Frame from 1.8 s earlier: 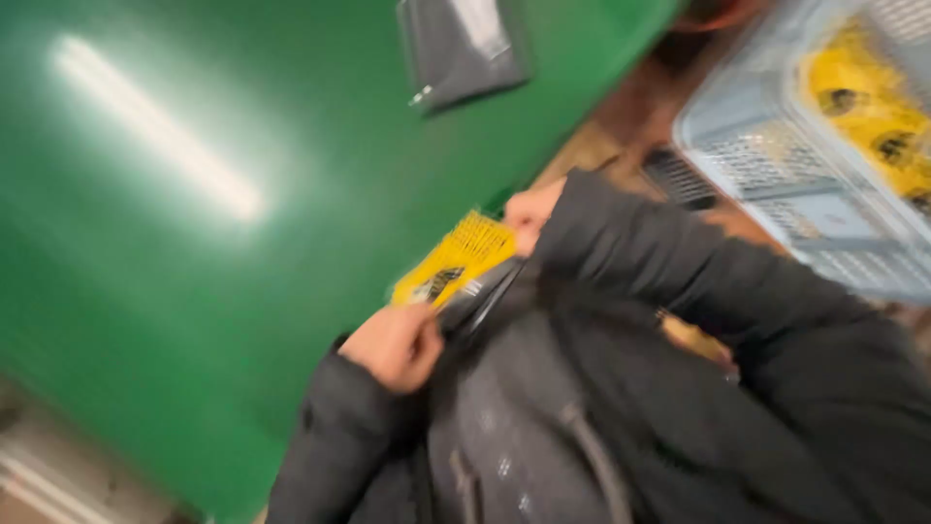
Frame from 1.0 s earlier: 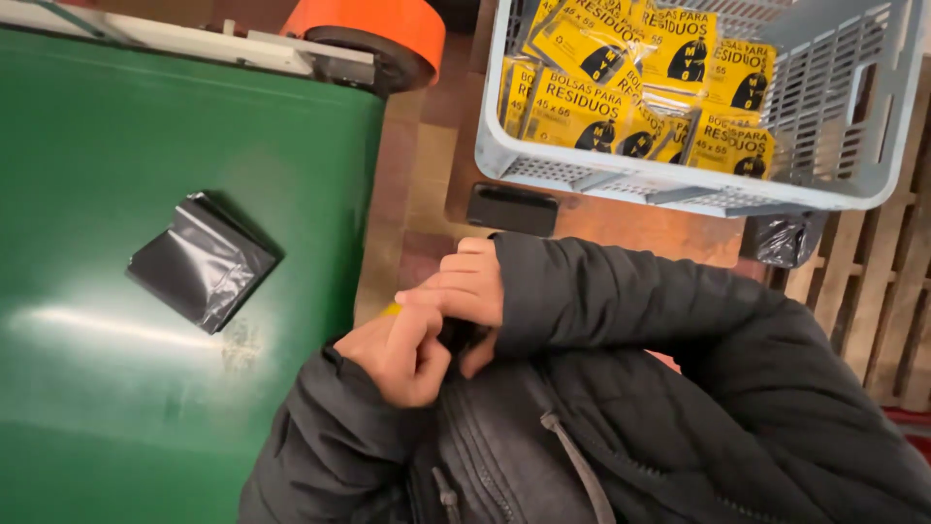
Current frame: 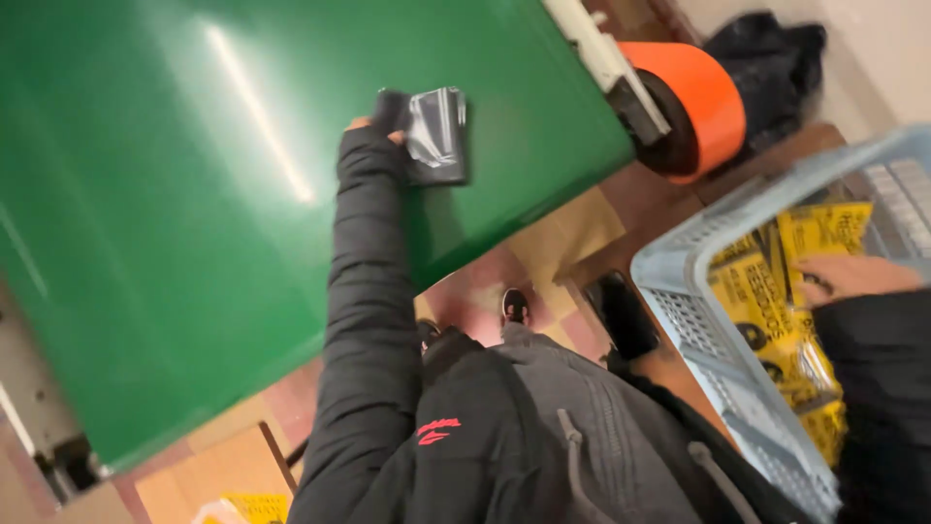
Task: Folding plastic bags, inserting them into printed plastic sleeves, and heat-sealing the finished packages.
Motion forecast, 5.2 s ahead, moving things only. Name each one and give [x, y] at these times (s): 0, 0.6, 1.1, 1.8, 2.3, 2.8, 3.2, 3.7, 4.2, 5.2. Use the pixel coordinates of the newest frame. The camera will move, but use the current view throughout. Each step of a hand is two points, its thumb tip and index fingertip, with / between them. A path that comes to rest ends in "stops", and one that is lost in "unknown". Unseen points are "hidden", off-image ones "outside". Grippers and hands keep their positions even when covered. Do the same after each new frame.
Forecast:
folded black plastic bags: [423, 135] [367, 311] [355, 329] [338, 354] [352, 303] [367, 251] [434, 202] [431, 157] [417, 236] [361, 276]
yellow printed plastic sleeve: hidden outside outside outside [76, 412] [85, 339] outside [162, 257] [181, 251] [148, 253]
left hand: [403, 138]/[375, 124] [323, 403]/[310, 401] [293, 486]/[289, 492] outside [335, 353]/[317, 324] [245, 298]/[246, 300] [126, 252]/[116, 267] [317, 222]/[309, 211] [336, 253]/[322, 245] [329, 248]/[316, 226]
right hand: [795, 292]/[798, 262] [370, 291]/[365, 266] unknown

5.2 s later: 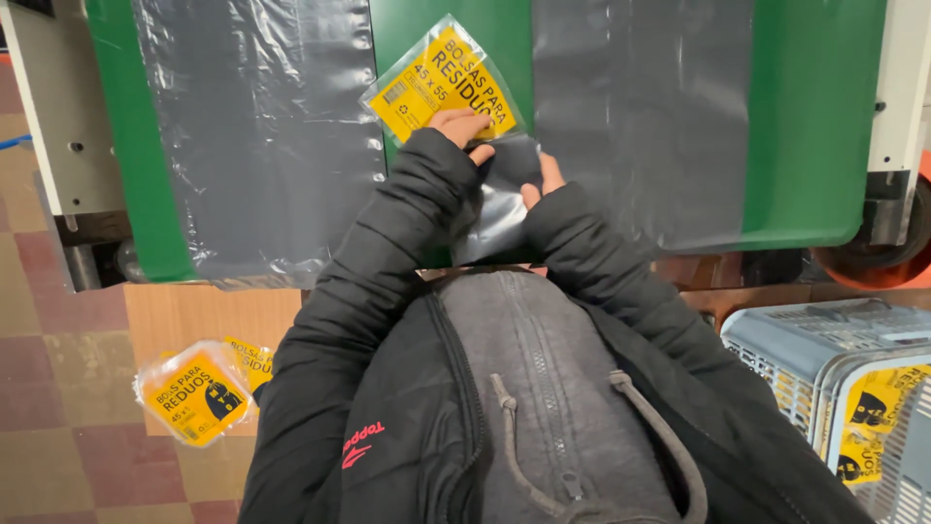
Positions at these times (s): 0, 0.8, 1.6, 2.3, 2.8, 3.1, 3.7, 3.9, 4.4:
folded black plastic bags: [499, 196] [486, 207] [497, 204] [496, 203] [501, 221] [478, 226] [468, 282] [464, 309] [695, 453]
yellow printed plastic sleeve: [442, 90] [439, 97] [436, 107] [468, 131] [466, 164] [441, 208] [174, 347] [430, 327] [763, 519]
left hand: [487, 150]/[484, 117] [483, 136]/[479, 131] [482, 156]/[486, 140] [434, 193]/[438, 184] [458, 230]/[463, 224] [395, 258]/[397, 242] [372, 330]/[376, 303] [431, 319]/[433, 295] [656, 435]/[674, 439]
right hand: [526, 186]/[539, 147] [506, 175]/[499, 144] [503, 131]/[510, 124] [527, 161]/[518, 157] [541, 182]/[544, 180] [517, 191]/[514, 196] [447, 336]/[450, 309] [464, 325]/[467, 290] [706, 459]/[725, 447]

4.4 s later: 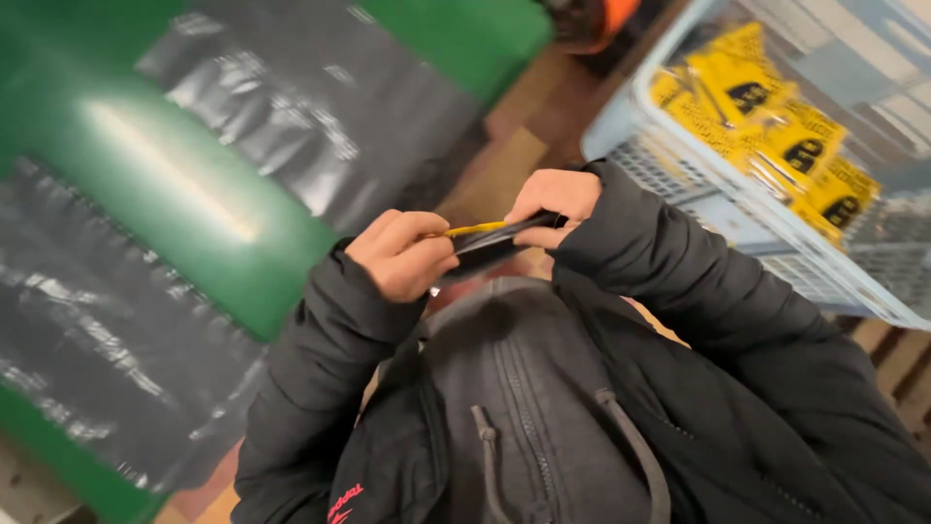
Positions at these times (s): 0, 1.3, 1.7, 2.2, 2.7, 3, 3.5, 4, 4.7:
folded black plastic bags: [492, 243] [693, 239] hidden hidden hidden hidden hidden hidden hidden
yellow printed plastic sleeve: [477, 229] [758, 181] [785, 188] [802, 204] [808, 142] [705, 92] [705, 92] hidden hidden
black plastic bags: [313, 109] [313, 109] [313, 109] [313, 109] [313, 109] [313, 109] [311, 111] [305, 60] [296, 49]
left hand: [449, 259]/[448, 247] [668, 265]/[646, 241] [683, 258]/[704, 236] [680, 265]/[690, 256] [572, 245]/[571, 217] [377, 260]/[377, 231] [360, 238]/[359, 226] [186, 70]/[194, 81] [213, 107]/[261, 74]
right hand: [519, 240]/[511, 218] [721, 248]/[737, 225] [738, 261]/[748, 242] [775, 253]/[784, 223] [836, 147]/[845, 127] [660, 172]/[647, 151] [507, 127]/[516, 98] outside outside

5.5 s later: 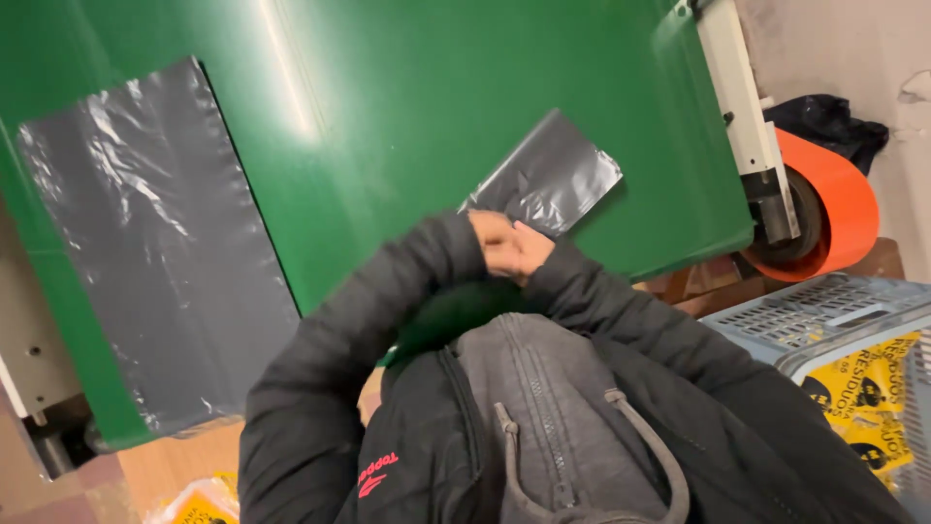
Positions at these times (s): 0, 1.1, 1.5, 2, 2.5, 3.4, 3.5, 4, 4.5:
black plastic bags: [544, 182] [530, 200] stops
wrinkled black plastic bags: [157, 245] [206, 256] [222, 269] [296, 210] [286, 220] [291, 248] [288, 253] [331, 243] [377, 183]
left hand: [505, 264]/[506, 258] [258, 407]/[235, 389] [196, 446]/[193, 425] [138, 188]/[123, 176] [182, 214]/[219, 199] [247, 353]/[252, 345] [245, 351]/[258, 341] [232, 252]/[217, 256] [213, 418]/[219, 419]
right hand: [501, 266]/[496, 254] [321, 383]/[273, 383] [329, 390]/[303, 371] [294, 139]/[301, 120] [261, 140]/[259, 125] [286, 333]/[260, 309] [306, 334]/[284, 319] [353, 239]/[361, 230] [349, 188]/[345, 169]

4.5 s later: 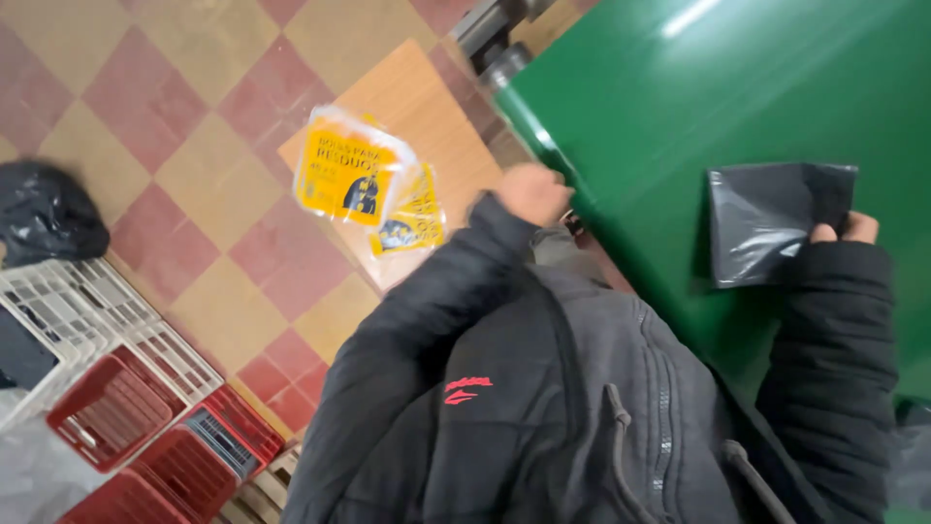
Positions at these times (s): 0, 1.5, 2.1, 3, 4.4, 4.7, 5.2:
wrinkled black plastic bags: [775, 221] [752, 361] [709, 301] [737, 301] [778, 383] outside hidden
yellow printed plastic sleeve: [349, 172] [777, 195] [803, 208] [823, 216] [819, 377] outside outside
left hand: [564, 195]/[552, 195] [730, 253]/[732, 235] [757, 267]/[774, 248] [807, 258]/[819, 253] [730, 367]/[748, 364] [870, 512]/[891, 522] outside
right hand: [826, 231]/[847, 219] [792, 390]/[797, 358] [739, 317]/[767, 293] [767, 276]/[794, 259] [838, 415]/[831, 419] outside outside

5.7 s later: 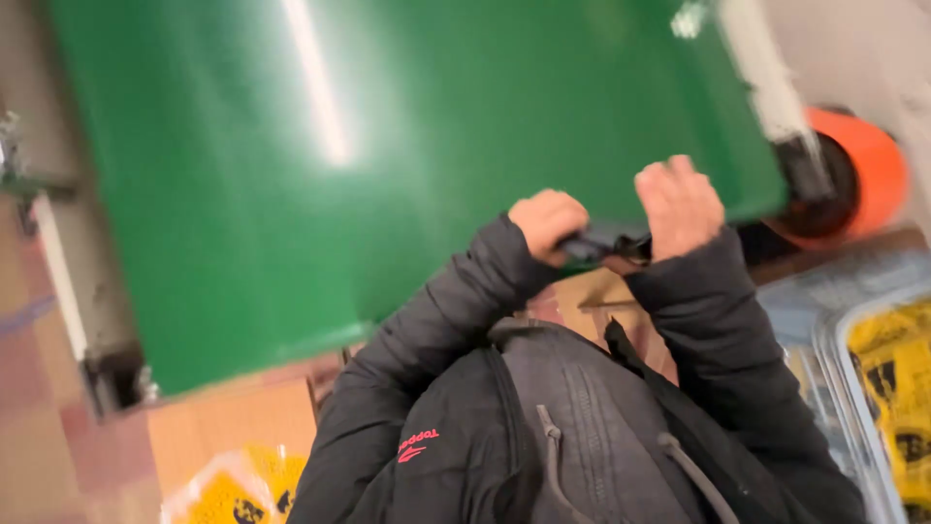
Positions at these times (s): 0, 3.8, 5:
black plastic bags: [607, 245] [524, 111] hidden
left hand: [564, 236]/[575, 220] [103, 166]/[55, 163] outside
right hand: [611, 253]/[649, 187] outside outside

